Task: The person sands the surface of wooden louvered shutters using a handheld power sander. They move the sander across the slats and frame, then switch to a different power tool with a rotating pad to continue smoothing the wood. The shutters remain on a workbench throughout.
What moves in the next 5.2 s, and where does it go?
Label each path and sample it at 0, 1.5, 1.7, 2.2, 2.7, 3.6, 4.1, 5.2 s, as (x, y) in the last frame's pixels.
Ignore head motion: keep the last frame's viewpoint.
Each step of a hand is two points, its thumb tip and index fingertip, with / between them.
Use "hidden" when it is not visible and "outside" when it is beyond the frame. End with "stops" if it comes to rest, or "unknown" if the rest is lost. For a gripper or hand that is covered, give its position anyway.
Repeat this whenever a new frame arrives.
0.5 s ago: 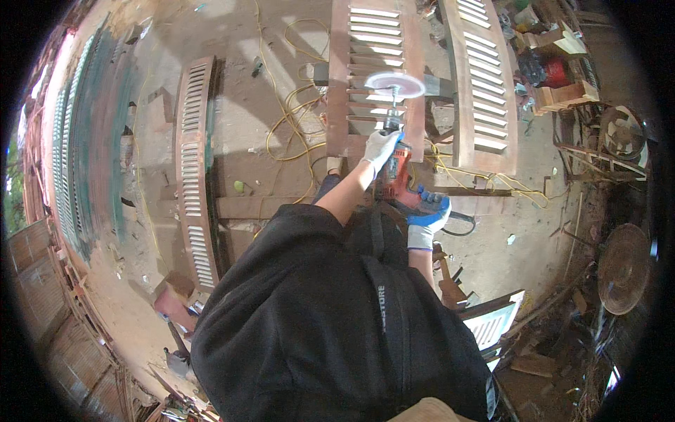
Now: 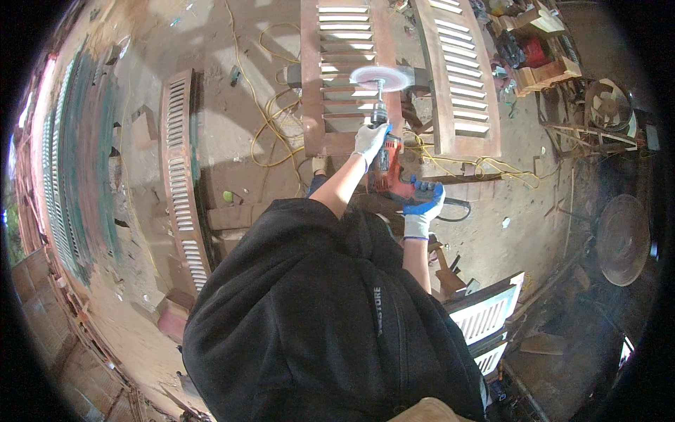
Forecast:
red power drill with sanding disc: (387, 158) (336, 158) (337, 156) (362, 157) (366, 158) (365, 154) (374, 151) (357, 155)
left hand: (389, 126)/(381, 128) (331, 125)/(331, 128) (333, 123)/(333, 127) (360, 123)/(363, 124) (360, 128)/(365, 133) (364, 125)/(369, 132) (375, 120)/(379, 126) (363, 126)/(366, 130)
right hand: (441, 185)/(433, 189) (397, 173)/(388, 179) (396, 173)/(387, 178) (428, 182)/(418, 186) (425, 171)/(419, 176) (423, 159)/(416, 166) (433, 157)/(425, 161) (415, 175)/(407, 185)

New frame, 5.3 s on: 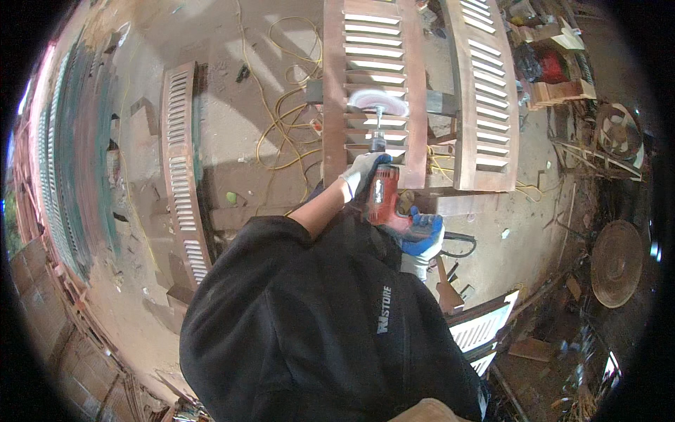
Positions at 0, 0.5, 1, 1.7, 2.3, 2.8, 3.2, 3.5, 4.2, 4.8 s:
red power drill with sanding disc: (384, 188) (386, 183) (371, 181) (402, 183) (421, 182) (411, 179) (414, 178) (406, 176) (384, 183) (382, 169)
left hand: (386, 161)/(389, 163) (386, 150)/(390, 158) (377, 148)/(381, 151) (397, 147)/(405, 155) (421, 142)/(421, 147) (413, 145)/(410, 147) (417, 144)/(415, 146) (405, 142)/(404, 145) (389, 149)/(391, 155) (385, 136)/(387, 143)
right hand: (439, 220)/(429, 227) (449, 202)/(440, 206) (418, 206)/(414, 208) (456, 201)/(451, 207) (475, 214)/(467, 220) (462, 213)/(454, 217) (464, 217)/(456, 219) (458, 212)/(450, 214) (440, 208)/(433, 213) (438, 196)/(431, 199)

